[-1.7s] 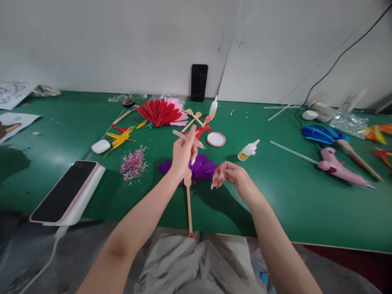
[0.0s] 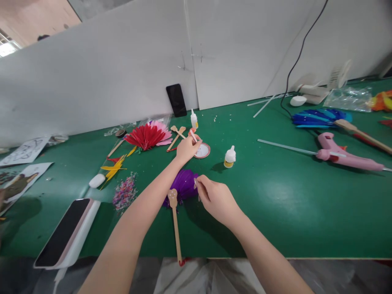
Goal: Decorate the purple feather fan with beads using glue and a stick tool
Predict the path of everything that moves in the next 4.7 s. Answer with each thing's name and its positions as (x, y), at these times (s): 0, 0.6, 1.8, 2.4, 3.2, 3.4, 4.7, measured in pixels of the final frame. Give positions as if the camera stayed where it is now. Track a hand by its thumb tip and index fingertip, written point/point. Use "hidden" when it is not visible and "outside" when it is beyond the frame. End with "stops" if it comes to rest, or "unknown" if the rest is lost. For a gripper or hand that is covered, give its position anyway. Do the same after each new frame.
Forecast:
pink tweezers: (195, 140) (197, 142) (150, 150) (77, 147) (105, 157) (110, 161) (103, 165)
left hand: (201, 142)/(200, 142) (202, 143)/(201, 144) (161, 148)/(166, 143) (66, 131)/(79, 133) (107, 148)/(117, 147) (108, 153)/(123, 147) (101, 152)/(115, 160)
right hand: (199, 184)/(196, 187) (198, 184)/(196, 187) (169, 178)/(174, 166) (115, 148)/(116, 154) (134, 123)/(136, 147) (137, 125)/(141, 151) (128, 134)/(137, 159)

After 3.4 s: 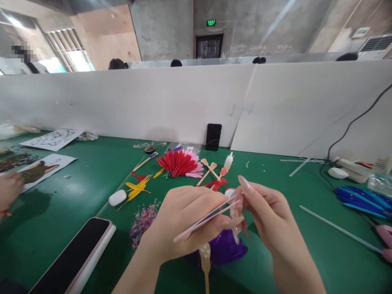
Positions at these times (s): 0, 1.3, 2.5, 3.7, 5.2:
pink tweezers: (208, 217) (203, 222) (221, 248) (218, 202) (216, 226)
left hand: (227, 219)/(230, 209) (219, 215)/(225, 225) (250, 245)/(243, 228) (220, 189)/(231, 217) (235, 222)/(244, 225)
right hand: (240, 184)/(236, 213) (234, 194)/(234, 224) (255, 196)/(254, 227) (252, 199)/(258, 234) (252, 192)/(253, 222)

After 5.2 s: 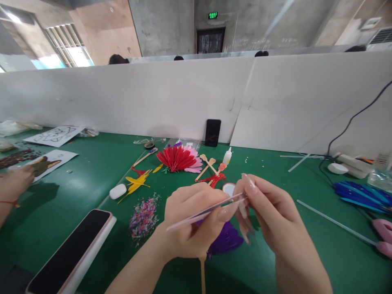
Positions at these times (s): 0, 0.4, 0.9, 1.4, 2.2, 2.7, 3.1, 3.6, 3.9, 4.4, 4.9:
pink tweezers: (207, 212) (204, 199) (205, 193) (219, 214) (216, 237) (217, 240) (210, 241) (213, 242) stops
left hand: (224, 208)/(233, 211) (218, 195)/(227, 204) (220, 187)/(222, 208) (239, 218)/(241, 215) (239, 226)/(230, 227) (237, 223)/(229, 232) (233, 222)/(228, 231) (234, 224)/(224, 233) (233, 222)/(226, 233) (234, 221)/(227, 232) (233, 222)/(231, 231)
right hand: (243, 181)/(243, 209) (238, 188)/(241, 212) (261, 223)/(279, 251) (249, 187)/(254, 217) (247, 191)/(252, 222) (245, 193)/(252, 226) (240, 198)/(246, 222) (240, 193)/(246, 222) (239, 194)/(248, 222) stops

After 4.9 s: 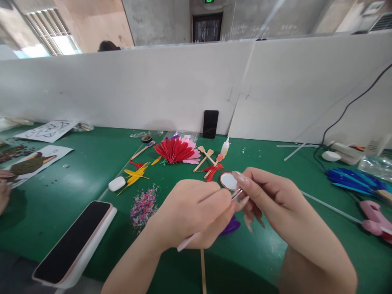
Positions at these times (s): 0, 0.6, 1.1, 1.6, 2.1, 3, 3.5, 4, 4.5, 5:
pink tweezers: (211, 220) (203, 205) (206, 191) (201, 196) (205, 215) (219, 226) (217, 225) (214, 225) stops
left hand: (229, 202)/(228, 210) (234, 196)/(223, 217) (235, 185)/(224, 211) (234, 187)/(223, 209) (233, 199)/(231, 210) (235, 201)/(227, 212) (234, 201)/(228, 215) stops
right hand: (234, 177)/(243, 204) (242, 177)/(247, 211) (241, 177)/(249, 208) (244, 175)/(248, 207) (246, 170)/(243, 194) (241, 174)/(246, 201) (242, 175)/(244, 203) (245, 175)/(243, 203) (240, 177)/(245, 206) (240, 175)/(246, 204)

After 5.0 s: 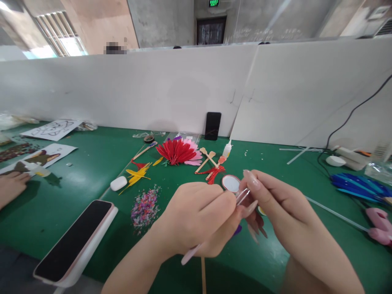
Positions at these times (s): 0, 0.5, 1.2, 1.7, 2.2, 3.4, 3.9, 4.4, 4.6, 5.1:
pink tweezers: (216, 226) (216, 222) (214, 225) (216, 230) (213, 230) (215, 230) (211, 233) (207, 220) (201, 214) (201, 189)
left hand: (234, 205)/(230, 216) (233, 204)/(230, 213) (230, 205)/(228, 214) (233, 206)/(231, 217) (230, 203)/(228, 213) (237, 209)/(233, 214) (241, 220)/(233, 227) (241, 210)/(232, 226) (234, 203)/(223, 222) (229, 185)/(220, 209)
right hand: (243, 178)/(248, 209) (241, 176)/(247, 202) (241, 181)/(249, 205) (242, 181)/(249, 206) (246, 182)/(248, 208) (252, 185)/(252, 215) (250, 194)/(260, 222) (245, 195)/(248, 214) (239, 190)/(239, 205) (240, 183)/(242, 202)

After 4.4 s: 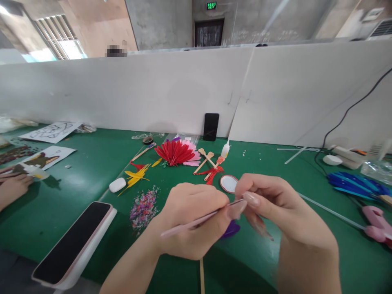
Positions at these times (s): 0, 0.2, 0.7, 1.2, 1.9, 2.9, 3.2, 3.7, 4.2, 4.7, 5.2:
pink tweezers: (204, 218) (199, 212) (199, 188) (202, 183) (208, 211) (207, 218) (207, 218) (207, 218) (201, 210) (206, 210) (209, 218)
left hand: (236, 207)/(229, 223) (230, 201)/(219, 220) (225, 184)/(217, 207) (221, 175)/(217, 199) (235, 203)/(227, 209) (227, 201)/(223, 210) (226, 202)/(224, 207) (224, 199)/(222, 209) (225, 195)/(219, 213) (238, 199)/(229, 212) (232, 206)/(226, 218)
right hand: (241, 193)/(244, 212) (234, 188)/(235, 203) (236, 182)/(238, 200) (247, 174)/(244, 198) (240, 174)/(245, 203) (236, 177)/(242, 203) (236, 178)/(243, 203) (236, 178)/(243, 202) (236, 178)/(243, 202) (240, 177)/(245, 206) (240, 181)/(253, 210)

